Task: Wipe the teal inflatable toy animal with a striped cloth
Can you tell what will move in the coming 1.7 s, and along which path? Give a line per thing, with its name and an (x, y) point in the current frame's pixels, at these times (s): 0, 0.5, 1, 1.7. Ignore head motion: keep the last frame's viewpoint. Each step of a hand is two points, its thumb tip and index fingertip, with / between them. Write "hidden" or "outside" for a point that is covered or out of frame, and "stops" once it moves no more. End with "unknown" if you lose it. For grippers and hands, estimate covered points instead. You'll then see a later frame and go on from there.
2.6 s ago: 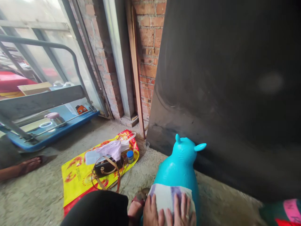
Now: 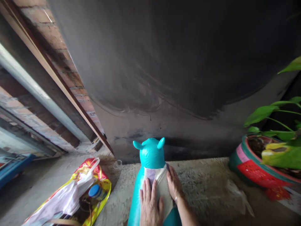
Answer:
white cloth with purple stripes: (159, 186) (168, 221) (161, 204) (157, 213)
left hand: (158, 197)/(155, 182) outside/(163, 210) (155, 214)/(157, 196) outside/(146, 210)

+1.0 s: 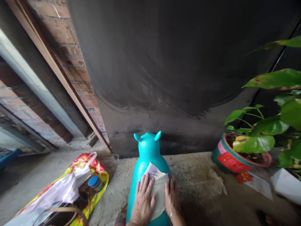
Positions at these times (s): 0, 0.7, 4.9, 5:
white cloth with purple stripes: (157, 187) (154, 195) (147, 205) (145, 198)
left hand: (153, 194)/(154, 180) (146, 209)/(143, 194) (135, 219)/(132, 212) (132, 209)/(131, 204)
right hand: (165, 186)/(168, 179) (159, 204)/(165, 192) unknown

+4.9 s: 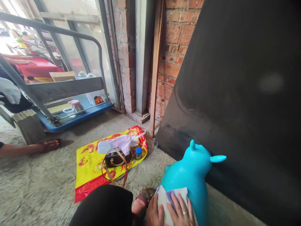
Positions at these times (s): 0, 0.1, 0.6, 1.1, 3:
white cloth with purple stripes: (171, 203) (174, 197) (172, 199) (175, 199) (181, 203)
left hand: (160, 205)/(156, 196) (161, 195)/(158, 189) (160, 202)/(156, 195) (162, 197)/(158, 190) (173, 208)/(171, 189)

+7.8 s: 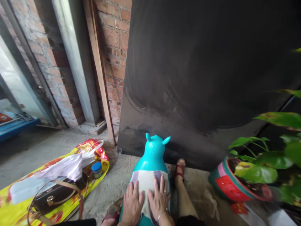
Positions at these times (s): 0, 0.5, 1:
white cloth with purple stripes: (148, 187) (150, 179) (148, 196)
right hand: (150, 189)/(154, 178) (149, 180)/(153, 170) unknown

